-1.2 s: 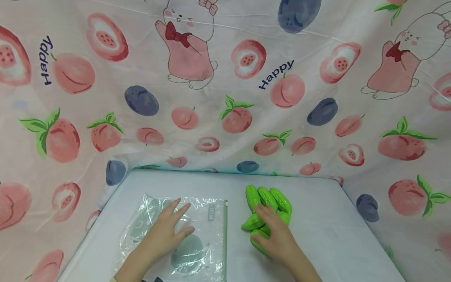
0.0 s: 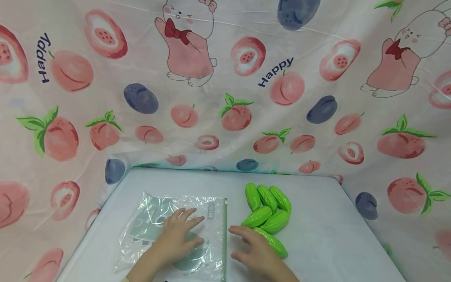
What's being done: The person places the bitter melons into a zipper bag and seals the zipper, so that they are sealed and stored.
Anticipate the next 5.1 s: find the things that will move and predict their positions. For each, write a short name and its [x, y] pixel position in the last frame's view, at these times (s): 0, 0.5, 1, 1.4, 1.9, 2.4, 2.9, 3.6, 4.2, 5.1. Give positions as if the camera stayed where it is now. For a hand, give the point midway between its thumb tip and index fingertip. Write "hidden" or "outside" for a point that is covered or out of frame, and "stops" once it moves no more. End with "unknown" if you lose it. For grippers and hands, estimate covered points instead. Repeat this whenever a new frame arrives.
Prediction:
left hand: [205, 227] [213, 233] [217, 241] [217, 246] [215, 244] [214, 243] [214, 242] [213, 241] [210, 239] [207, 235]
right hand: [230, 241] [227, 249] [227, 250] [226, 251] [227, 251] [227, 252] [224, 250] [222, 253] stops

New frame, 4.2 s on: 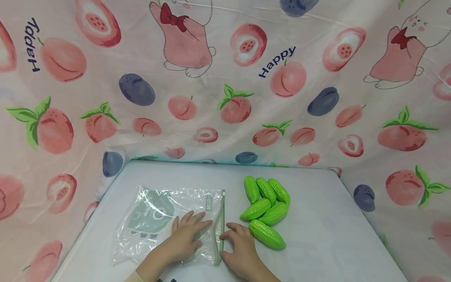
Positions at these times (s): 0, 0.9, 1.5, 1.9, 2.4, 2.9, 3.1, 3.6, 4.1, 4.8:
right hand: [220, 245] [220, 245] [220, 245] [220, 245] [220, 245] [219, 237] [220, 232] [220, 221] [219, 217] [219, 216]

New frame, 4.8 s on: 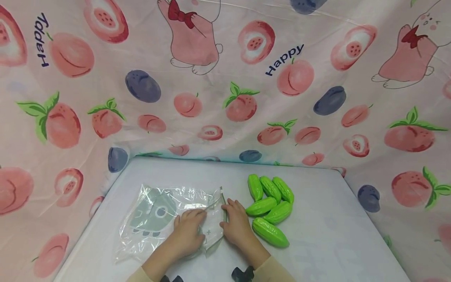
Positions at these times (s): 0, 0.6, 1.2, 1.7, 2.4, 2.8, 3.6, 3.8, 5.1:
left hand: [207, 224] [206, 219] [205, 215] [211, 220] [212, 225] [207, 223] [203, 218] [203, 217] [203, 214]

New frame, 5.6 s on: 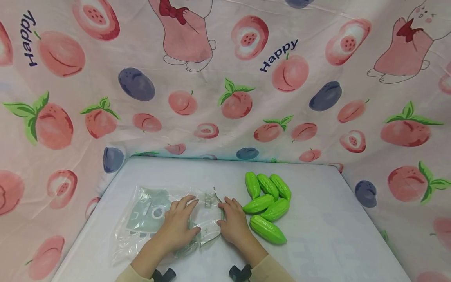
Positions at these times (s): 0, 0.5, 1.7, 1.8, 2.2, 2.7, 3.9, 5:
right hand: [219, 213] [219, 211] [224, 209] [225, 208] [229, 207] [235, 207] [262, 205] [279, 212]

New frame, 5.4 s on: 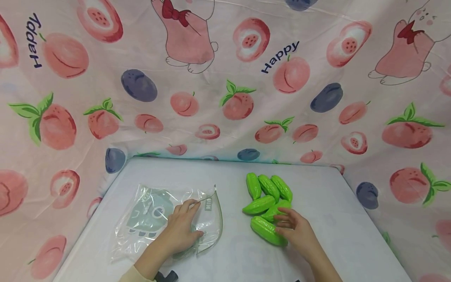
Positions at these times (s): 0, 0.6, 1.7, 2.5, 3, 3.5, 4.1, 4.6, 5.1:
green bitter melon: [268, 231] [267, 231] [265, 236] [261, 231] [256, 225] [248, 220] [230, 220] [218, 217] [211, 217]
green bitter melon: [276, 210] [279, 214] [281, 217] [284, 224] stops
right hand: [276, 217] [273, 223] [268, 229] [265, 226] [260, 220] [252, 215] [235, 214] [223, 212] [216, 213]

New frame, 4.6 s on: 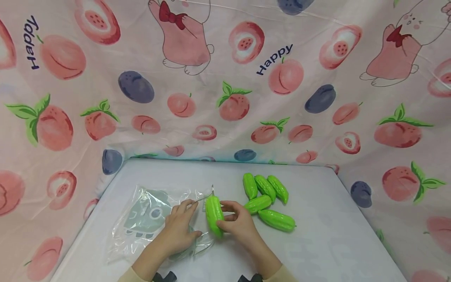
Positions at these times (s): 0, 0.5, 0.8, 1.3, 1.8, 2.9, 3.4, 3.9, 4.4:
green bitter melon: [214, 216] [208, 217] [207, 219] [207, 220] [205, 219] [196, 224] stops
right hand: [219, 211] [213, 213] [212, 214] [210, 215] [210, 217] [208, 220] [210, 220] [216, 216] [224, 215]

